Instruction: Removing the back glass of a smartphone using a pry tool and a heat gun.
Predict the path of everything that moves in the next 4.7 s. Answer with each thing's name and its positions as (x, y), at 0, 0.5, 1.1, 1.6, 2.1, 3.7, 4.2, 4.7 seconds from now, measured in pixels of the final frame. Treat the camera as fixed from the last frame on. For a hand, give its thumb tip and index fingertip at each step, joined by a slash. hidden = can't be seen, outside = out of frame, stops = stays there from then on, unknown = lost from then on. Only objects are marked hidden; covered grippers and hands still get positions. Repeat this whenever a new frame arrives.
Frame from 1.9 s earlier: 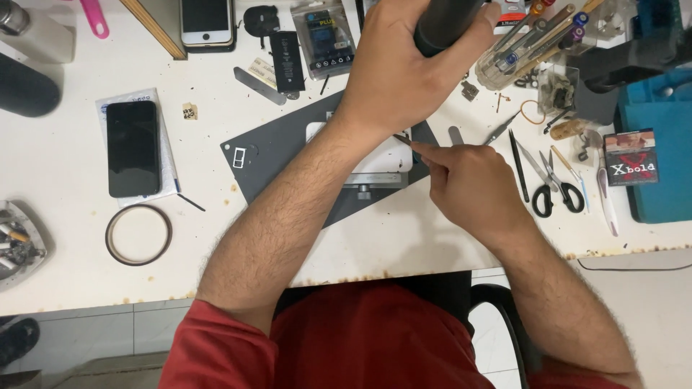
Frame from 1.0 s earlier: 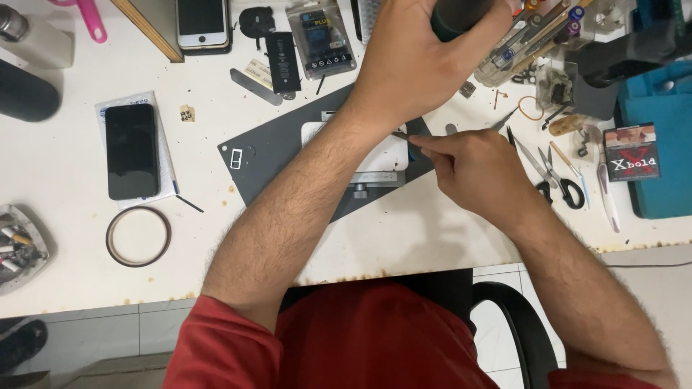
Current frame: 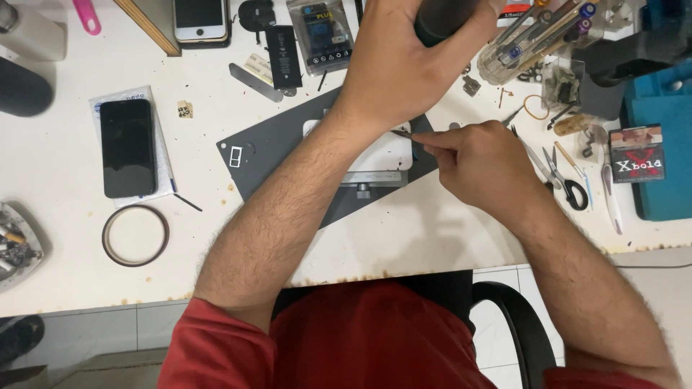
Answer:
black heat gun: (443, 17) (456, 16) (436, 19) (451, 27) (472, 20) hidden hidden hidden
left hand: (494, 7)/(457, 28) outside/(468, 24) (490, 14)/(478, 25) (501, 21)/(476, 29) (523, 12)/(477, 32) (366, 216)/(383, 205) (351, 186)/(362, 222) (356, 186)/(357, 178)
right hand: (448, 149)/(417, 137) (443, 149)/(415, 139) (447, 157)/(415, 140) (443, 172)/(413, 141) (436, 157)/(412, 136) unknown

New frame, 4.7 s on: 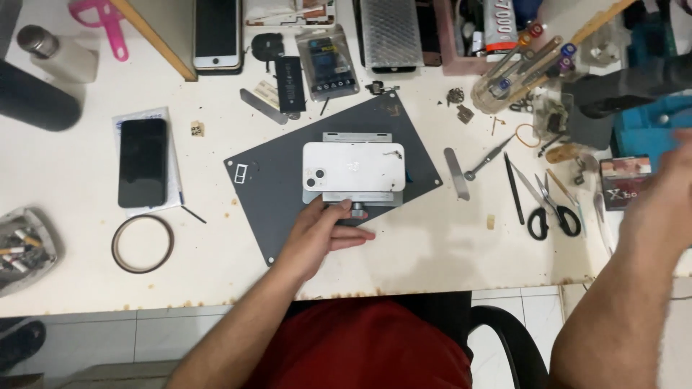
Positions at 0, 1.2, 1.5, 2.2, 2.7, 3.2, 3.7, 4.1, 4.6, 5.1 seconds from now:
left hand: (349, 203)/(351, 195) (368, 183)/(374, 195) (369, 187)/(375, 198) (368, 188)/(374, 198) (371, 187)/(376, 198) (368, 185)/(376, 200) stops
right hand: (689, 146)/(669, 134) (422, 173)/(414, 169) (424, 179)/(417, 172) (426, 181)/(417, 171) (428, 181)/(415, 172) (421, 166)/(413, 162) (428, 185)/(419, 173) (424, 188)/(414, 170) (431, 180)/(417, 165) (424, 177)/(415, 169)

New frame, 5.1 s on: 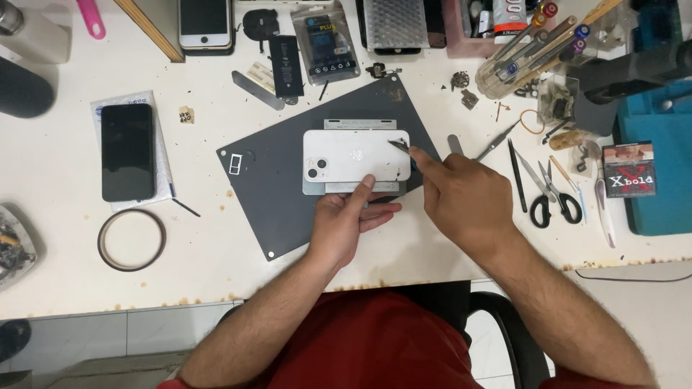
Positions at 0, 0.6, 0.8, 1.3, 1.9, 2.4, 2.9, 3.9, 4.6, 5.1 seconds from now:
right hand: (433, 168)/(423, 160) (438, 165)/(424, 156) (441, 173)/(422, 160) (441, 168)/(422, 159) (443, 167)/(420, 156) (442, 162)/(422, 156) (441, 167)/(420, 159) (441, 168)/(425, 156) (439, 175)/(428, 162) (446, 157)/(423, 150)

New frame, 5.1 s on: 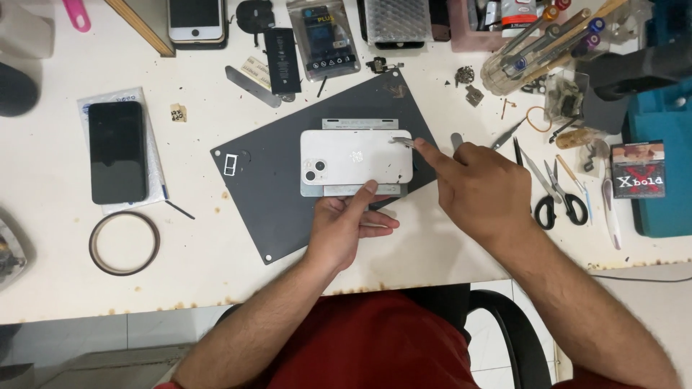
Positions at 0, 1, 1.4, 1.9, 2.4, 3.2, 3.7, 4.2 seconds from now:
right hand: (449, 158)/(425, 150) (440, 169)/(424, 154) (443, 169)/(429, 154) (437, 177)/(423, 158) (439, 159)/(425, 152) (441, 162)/(421, 154) (443, 163)/(425, 155) (442, 176)/(429, 162)

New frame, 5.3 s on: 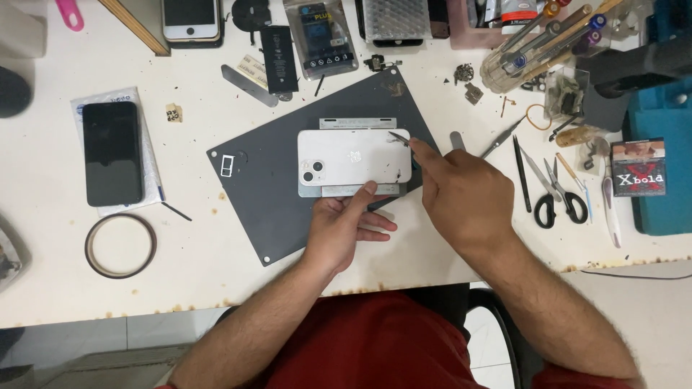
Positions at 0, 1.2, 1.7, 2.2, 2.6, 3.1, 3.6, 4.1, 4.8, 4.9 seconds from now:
thin metal pry blade: (407, 142) (421, 144) (413, 162) (401, 196) (399, 199) (407, 205) (396, 199) (398, 204) (409, 210) (403, 195)
left hand: (374, 183)/(381, 198) (334, 154)/(330, 159) (325, 157)/(317, 148) (324, 189)/(309, 149) (322, 180)/(313, 151) stops
right hand: (432, 161)/(423, 151) (400, 167)/(397, 165) (420, 176)/(413, 163) (431, 214)/(414, 200) (431, 223)/(411, 206) (435, 232)/(410, 210) (435, 218)/(412, 203) (435, 224)/(414, 209) (435, 229)/(410, 208) (437, 219)/(415, 202)

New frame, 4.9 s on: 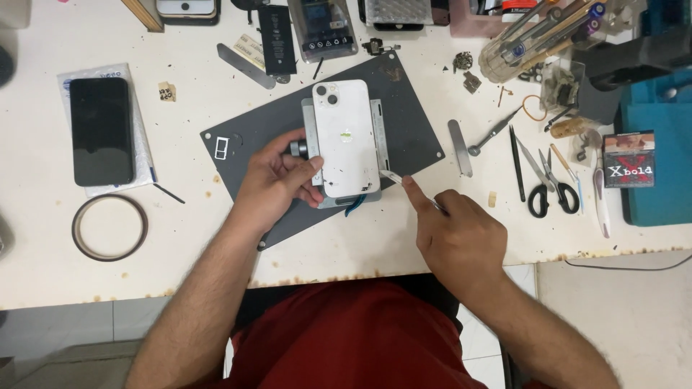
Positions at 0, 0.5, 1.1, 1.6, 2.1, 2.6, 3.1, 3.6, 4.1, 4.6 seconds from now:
thin metal pry blade: (401, 180) (400, 189) (389, 189) (407, 177) (406, 165) stops
left hand: (319, 162)/(312, 137) (320, 163)/(313, 137) (321, 165)/(317, 142) (320, 154)/(319, 143) stops
right hand: (435, 205)/(414, 187) (430, 214)/(413, 199) (418, 213)/(399, 193) (428, 195)/(419, 178) (429, 187)/(420, 174) (436, 187)/(419, 176) (435, 188)/(417, 173) (429, 188)/(412, 177) (437, 186)/(418, 176) (437, 186)/(415, 174)

